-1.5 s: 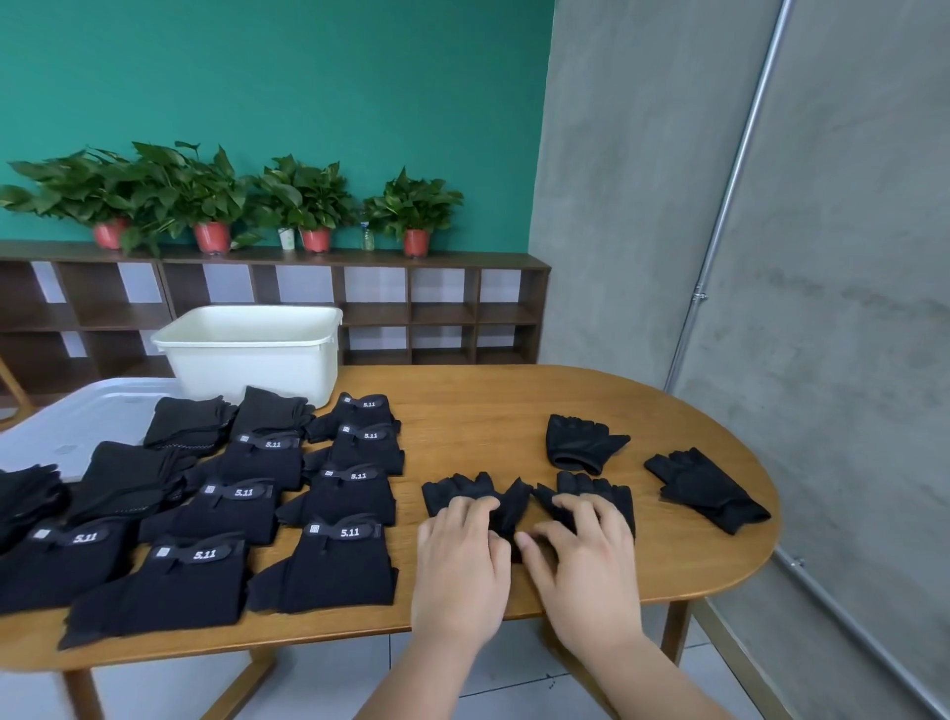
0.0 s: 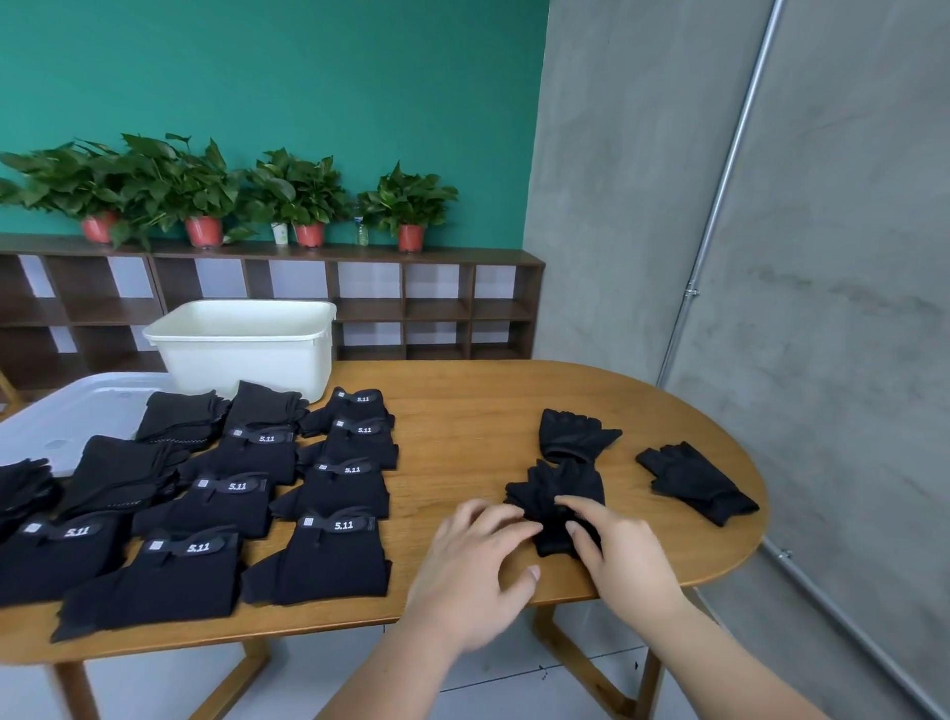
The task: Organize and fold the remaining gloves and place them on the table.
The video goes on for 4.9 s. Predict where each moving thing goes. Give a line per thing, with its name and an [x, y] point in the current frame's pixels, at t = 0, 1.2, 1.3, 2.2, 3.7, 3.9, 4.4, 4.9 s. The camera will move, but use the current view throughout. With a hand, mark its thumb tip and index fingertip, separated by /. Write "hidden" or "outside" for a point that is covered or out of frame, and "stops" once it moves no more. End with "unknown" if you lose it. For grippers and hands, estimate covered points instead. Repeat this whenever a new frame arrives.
black fingerless glove: [564, 502] [548, 502] [543, 501] [535, 502] [528, 498] [528, 504] [526, 509] [532, 524]
black fingerless glove: [552, 514] [534, 511] [531, 512] [535, 511] [528, 507] [528, 511] [528, 518] [532, 527]
left hand: [535, 560]/[539, 516] [546, 568]/[544, 536] [545, 562]/[544, 535] [522, 533]/[524, 505] [516, 538]/[519, 501] [511, 545]/[516, 490] [509, 529]/[509, 505] [508, 521]/[499, 516]
right hand: [571, 524]/[560, 493] [543, 504]/[538, 474] [540, 481]/[536, 456] [557, 517]/[547, 506] [566, 534]/[553, 515] [569, 533]/[554, 518] [558, 549]/[552, 522] [560, 523]/[563, 533]

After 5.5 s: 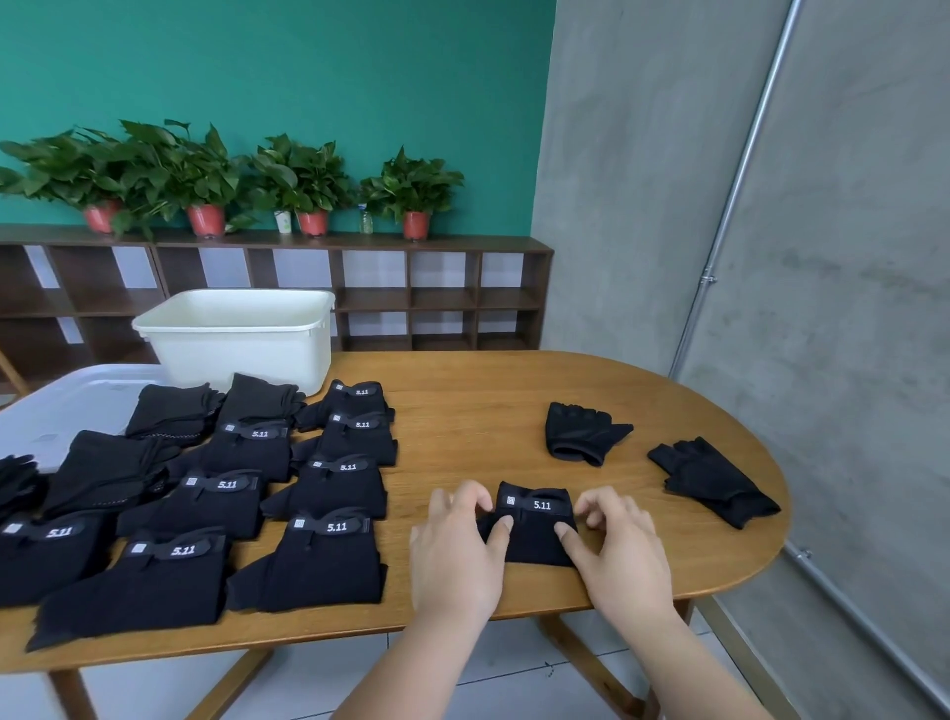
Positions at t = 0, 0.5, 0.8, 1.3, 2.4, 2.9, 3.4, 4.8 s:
black fingerless glove: [531, 526] [532, 522] [527, 517] [524, 509] [460, 447] [452, 415] [445, 407] [446, 411]
black fingerless glove: [531, 528] [532, 525] [527, 520] [524, 512] [460, 447] [452, 415] [445, 407] [446, 411]
left hand: [507, 510]/[492, 506] [501, 513]/[503, 495] [487, 515]/[500, 491] [559, 568]/[540, 500] [528, 489]/[498, 452] [501, 453]/[484, 423] [491, 446]/[473, 414] [544, 494]/[531, 454]
right hand: [560, 526]/[578, 519] [572, 518]/[558, 497] [567, 519]/[554, 488] [568, 515]/[561, 474] [544, 495]/[537, 467] [544, 495]/[535, 467] [543, 496]/[535, 467] [570, 487]/[569, 460]

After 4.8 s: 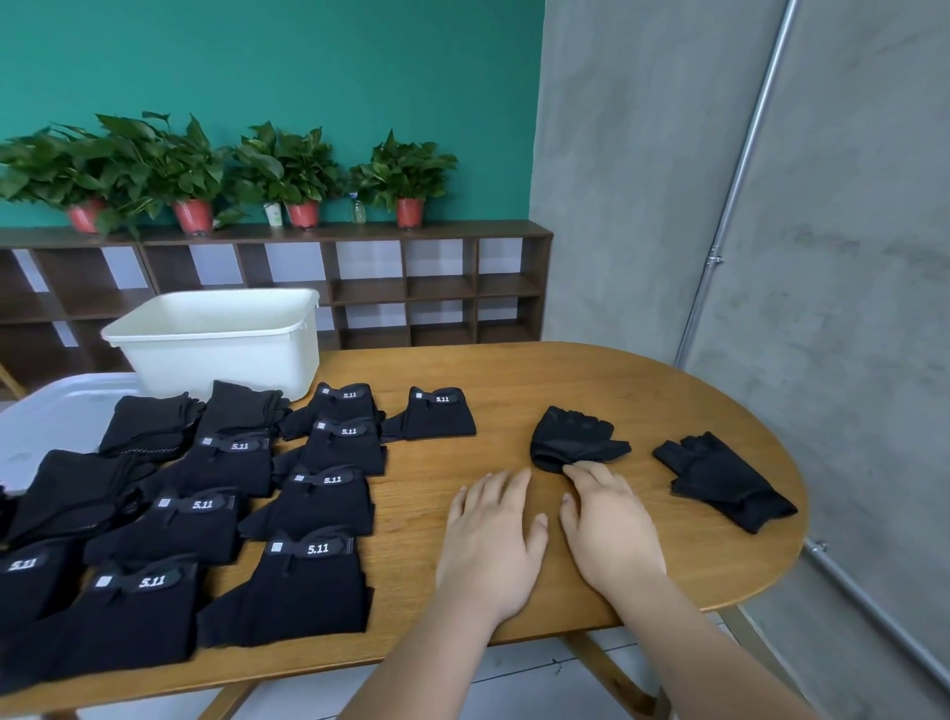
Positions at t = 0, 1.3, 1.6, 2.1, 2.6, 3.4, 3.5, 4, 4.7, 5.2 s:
black fingerless glove: [573, 441] [522, 472] [514, 483] [491, 480] [469, 494] [469, 496] [468, 495] [488, 517] [532, 508] [600, 429]
black fingerless glove: [723, 480] [723, 480] [695, 479] [624, 483] [594, 489] [589, 483] [589, 483] [596, 490] [590, 499] [590, 499]
left hand: [540, 505]/[526, 460] [551, 517]/[548, 482] [547, 513]/[540, 505] [548, 517]/[532, 465] [528, 539]/[517, 483] [526, 533]/[515, 476] [511, 522]/[501, 470] [491, 529]/[491, 481] [528, 527]/[476, 465] [542, 543]/[495, 477]
right hand: [568, 494]/[567, 464] [612, 483]/[606, 457] [663, 502]/[668, 484] [575, 507]/[571, 474] [570, 497]/[554, 462] [562, 495]/[565, 475] [558, 501]/[559, 491] [515, 545]/[531, 542] [567, 512]/[572, 481] [609, 454]/[607, 429]

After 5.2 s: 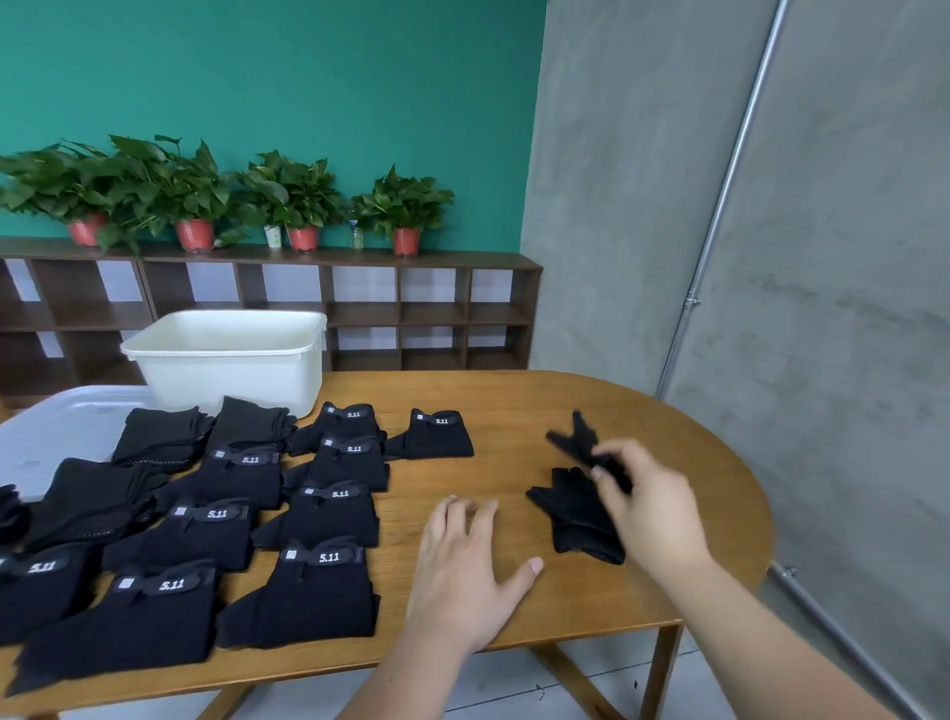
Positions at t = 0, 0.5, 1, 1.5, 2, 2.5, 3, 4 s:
black fingerless glove: [591, 451] [567, 503] [570, 498] [572, 502] [558, 500] [550, 501] [541, 514] [520, 505]
black fingerless glove: [579, 515] [557, 518] [552, 516] [555, 513] [544, 511] [538, 508] [535, 521] [522, 516]
left hand: [539, 554]/[495, 494] [556, 582]/[548, 528] [557, 585]/[550, 534] [557, 587]/[550, 534] [557, 585]/[550, 534] [551, 570]/[538, 516] [534, 536]/[520, 480] [504, 535]/[492, 506]
right hand: [600, 474]/[599, 451] [596, 496]/[578, 477] [571, 533]/[553, 507] [564, 539]/[553, 512] [556, 495]/[561, 469] [526, 493]/[536, 464] [538, 498]/[529, 477] [554, 558]/[543, 525]

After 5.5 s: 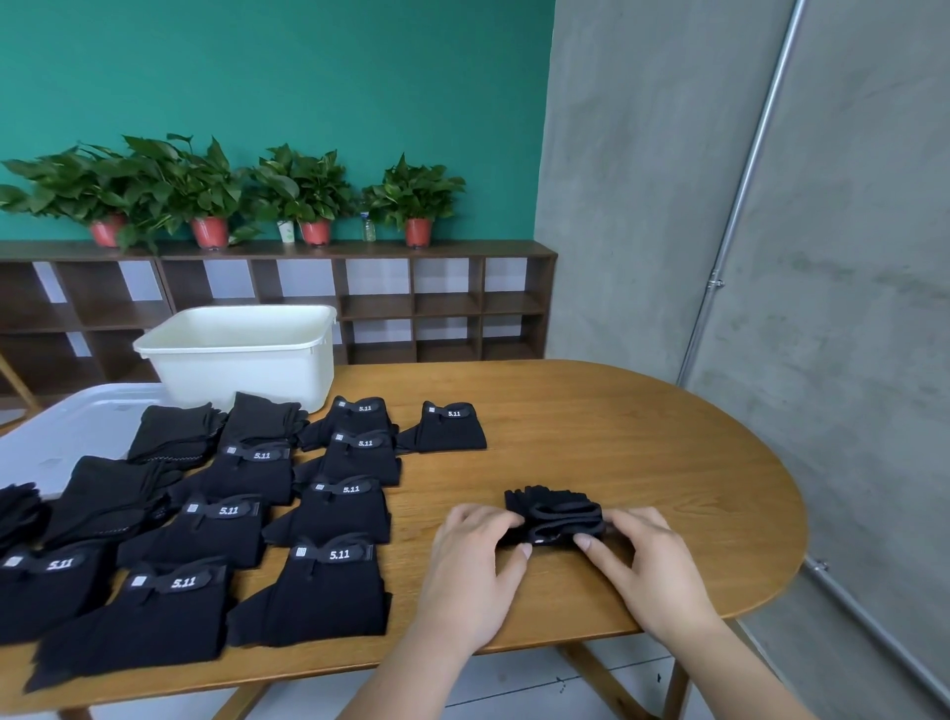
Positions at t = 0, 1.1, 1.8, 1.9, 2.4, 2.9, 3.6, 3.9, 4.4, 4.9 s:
black fingerless glove: [551, 514] [549, 539] [540, 524] [536, 523] [488, 506] [465, 479] [445, 471] [449, 471] [461, 471] [461, 471]
black fingerless glove: [551, 520] [549, 539] [540, 524] [536, 523] [488, 506] [465, 479] [445, 471] [449, 471] [461, 471] [461, 471]
left hand: [527, 536]/[524, 509] [530, 531]/[531, 521] [503, 522]/[509, 495] [500, 523]/[506, 494] [522, 538]/[506, 484] [514, 517]/[486, 465] [504, 500]/[481, 455] [507, 505]/[480, 457] [448, 475]/[431, 423] [243, 453]/[231, 396]
right hand: [580, 542]/[581, 522] [576, 533]/[571, 509] [580, 527]/[566, 493] [574, 529]/[563, 498] [534, 509]/[524, 478] [536, 503]/[535, 481] [533, 505]/[535, 485] [529, 507]/[535, 486] [513, 508]/[528, 484] [342, 444]/[370, 410]

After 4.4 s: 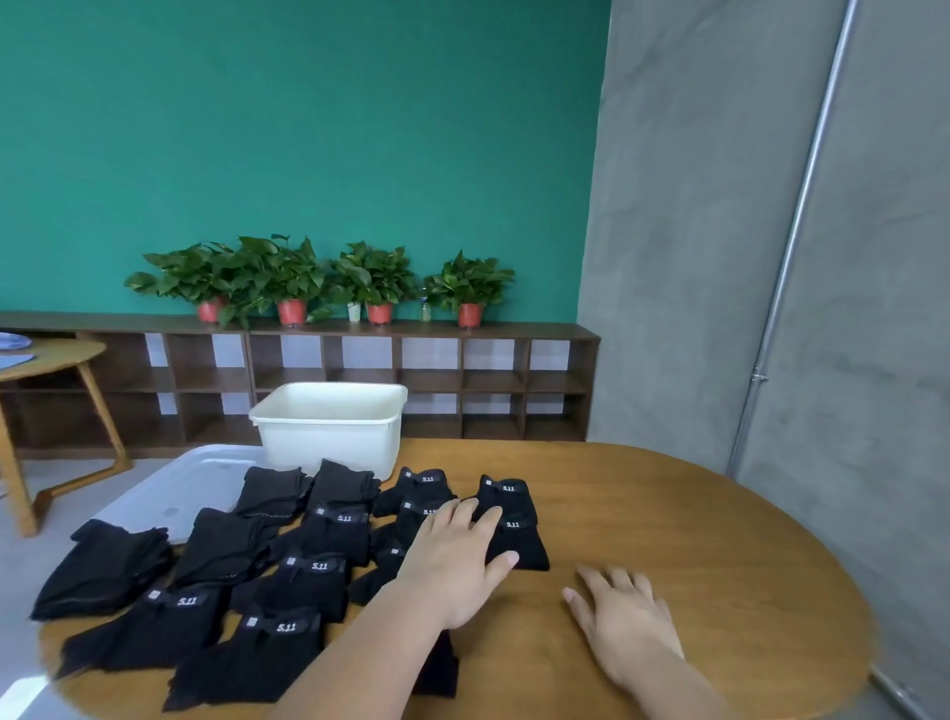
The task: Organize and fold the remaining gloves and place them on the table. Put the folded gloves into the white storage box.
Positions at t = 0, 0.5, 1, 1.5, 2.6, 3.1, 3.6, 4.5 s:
white plastic storage box: [331, 425] [331, 425] [331, 425] [330, 423] [407, 374] [548, 535] [573, 629] [577, 610]
left hand: [512, 547]/[496, 498] [351, 512]/[340, 464] [281, 446]/[262, 414] [288, 406]/[267, 384] [369, 375]/[341, 336] [509, 544]/[472, 475] [544, 633]/[489, 558] [359, 559]/[326, 496]
right hand: [569, 585]/[580, 563] [426, 511]/[445, 482] [366, 422]/[388, 398] [361, 401]/[390, 388] [471, 358]/[490, 318] [645, 513]/[669, 460] [662, 596]/[691, 550] [402, 533]/[423, 480]

